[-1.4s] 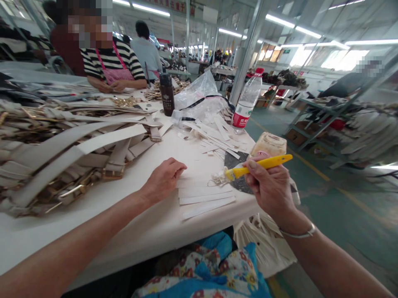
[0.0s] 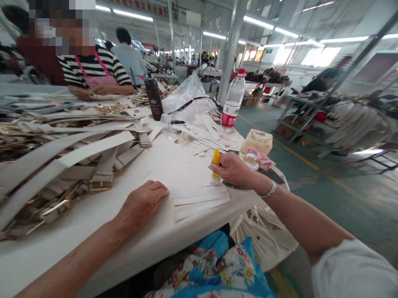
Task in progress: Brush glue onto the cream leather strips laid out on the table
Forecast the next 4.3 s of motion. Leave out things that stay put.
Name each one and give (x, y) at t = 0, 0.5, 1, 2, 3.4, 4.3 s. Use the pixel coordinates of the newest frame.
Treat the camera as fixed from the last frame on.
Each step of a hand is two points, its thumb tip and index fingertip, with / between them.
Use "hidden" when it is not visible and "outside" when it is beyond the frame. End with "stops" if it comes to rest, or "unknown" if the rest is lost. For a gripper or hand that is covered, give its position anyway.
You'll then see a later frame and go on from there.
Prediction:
yellow-handled glue brush: (216, 166) (248, 147) (243, 145) (266, 152) (219, 144) (175, 157)
cream leather strip: hidden hidden (217, 157) (205, 153) (178, 174) (188, 172)
left hand: (156, 196)/(169, 196) (174, 177)/(175, 179) (228, 164)/(222, 161) (206, 155)/(201, 155) (155, 177)/(159, 175) (164, 179)/(171, 181)
right hand: (211, 167)/(226, 171) (243, 141)/(244, 149) (239, 138)/(237, 146) (262, 146)/(260, 151) (210, 142)/(212, 146) (165, 162)/(175, 165)

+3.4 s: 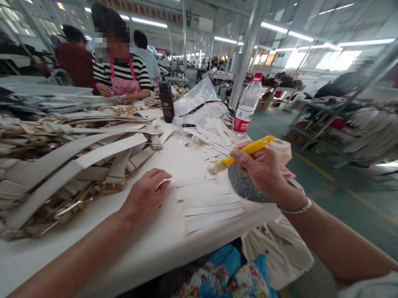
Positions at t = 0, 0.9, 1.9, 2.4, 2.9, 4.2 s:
yellow-handled glue brush: (241, 154) (189, 163) (268, 141) (278, 153) (293, 161) (274, 164)
cream leather strip: (190, 180) (198, 180) stops
cream leather strip: hidden hidden hidden (212, 150) (200, 148) (198, 164)
left hand: (168, 183)/(172, 180) (176, 185)/(182, 187) (177, 183)/(178, 189) (207, 158)/(205, 155) (189, 147)/(186, 149) (176, 162)/(178, 166)
right hand: (232, 151)/(231, 155) (180, 168)/(188, 171) (260, 135)/(257, 144) (275, 148)/(274, 150) (288, 155)/(287, 158) (270, 158)/(268, 159)

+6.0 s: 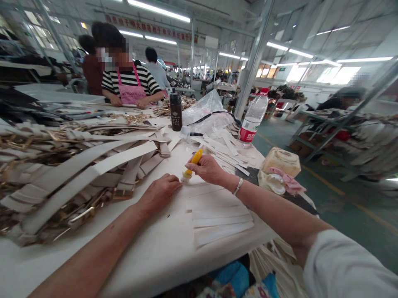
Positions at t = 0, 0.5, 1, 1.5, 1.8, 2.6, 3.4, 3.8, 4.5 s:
yellow-handled glue brush: (193, 165) (209, 164) (233, 153) (198, 157) (198, 159) (233, 146) (272, 154) (275, 156) (275, 157)
left hand: (174, 187)/(182, 189) (173, 188)/(178, 192) (172, 184)/(178, 186) (178, 180)/(188, 180) (179, 179)/(187, 181) (178, 180)/(187, 181) (221, 148)/(222, 147) (222, 150)/(221, 148) (222, 148)/(222, 150)
right hand: (186, 165)/(190, 171) (204, 166)/(210, 171) (227, 153)/(231, 159) (192, 158)/(196, 162) (195, 162)/(199, 167) (228, 145)/(232, 151) (271, 150)/(266, 150) (273, 152)/(268, 152) (273, 153)/(267, 153)

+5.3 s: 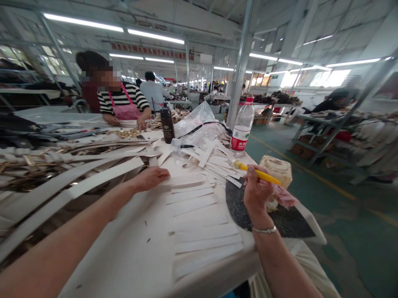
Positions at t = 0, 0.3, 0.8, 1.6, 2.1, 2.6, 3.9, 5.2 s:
yellow-handled glue brush: (255, 173) (251, 173) (218, 168) (177, 169) (202, 169) (247, 149) (297, 209) (330, 201)
cream leather strip: (185, 180) (188, 184) (188, 189) stops
left hand: (169, 177)/(166, 182) (173, 179)/(172, 182) (152, 187)/(162, 180) (158, 192)/(163, 195) (156, 193)/(163, 195) (156, 193)/(165, 191) (155, 188)/(161, 185) (207, 166)/(202, 168)
right hand: (251, 168)/(248, 168) (247, 168)/(246, 168) (210, 167)/(211, 167) (173, 172)/(179, 177) (198, 169)/(202, 171) (238, 146)/(240, 156) (291, 211)/(285, 207) (319, 192)/(314, 194)

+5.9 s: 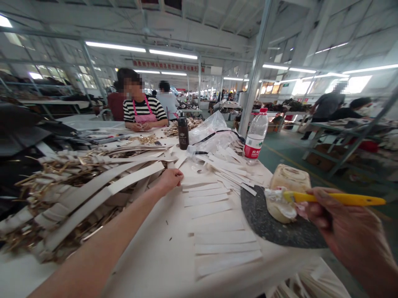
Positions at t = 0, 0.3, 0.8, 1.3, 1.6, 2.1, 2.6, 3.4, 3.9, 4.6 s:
yellow-handled glue brush: (323, 199) (276, 175) (203, 164) (187, 170) (205, 168) (219, 156) (276, 175) (270, 179) (267, 179) (258, 180)
cream leather strip: hidden hidden hidden hidden hidden hidden hidden (206, 157) (200, 171) (201, 178)
left hand: (182, 177)/(183, 179) (184, 181)/(184, 183) (173, 189)/(182, 186) (178, 189)/(183, 190) stops
right hand: (313, 190)/(311, 194) (270, 170)/(269, 174) (197, 161)/(201, 168) (183, 172)/(188, 177) (201, 169)/(206, 172) (217, 156)/(221, 161) (272, 167)/(267, 169) (264, 174)/(261, 176) (262, 175)/(259, 177) (254, 175)/(252, 177)

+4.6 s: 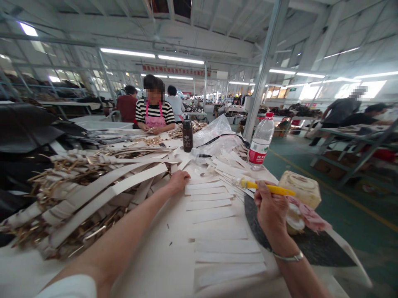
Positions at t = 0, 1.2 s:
yellow-handled glue brush: (264, 187) (192, 170)
left hand: (188, 177)/(188, 179) (179, 187)/(184, 189)
right hand: (260, 182)/(258, 183) (189, 172)/(193, 176)

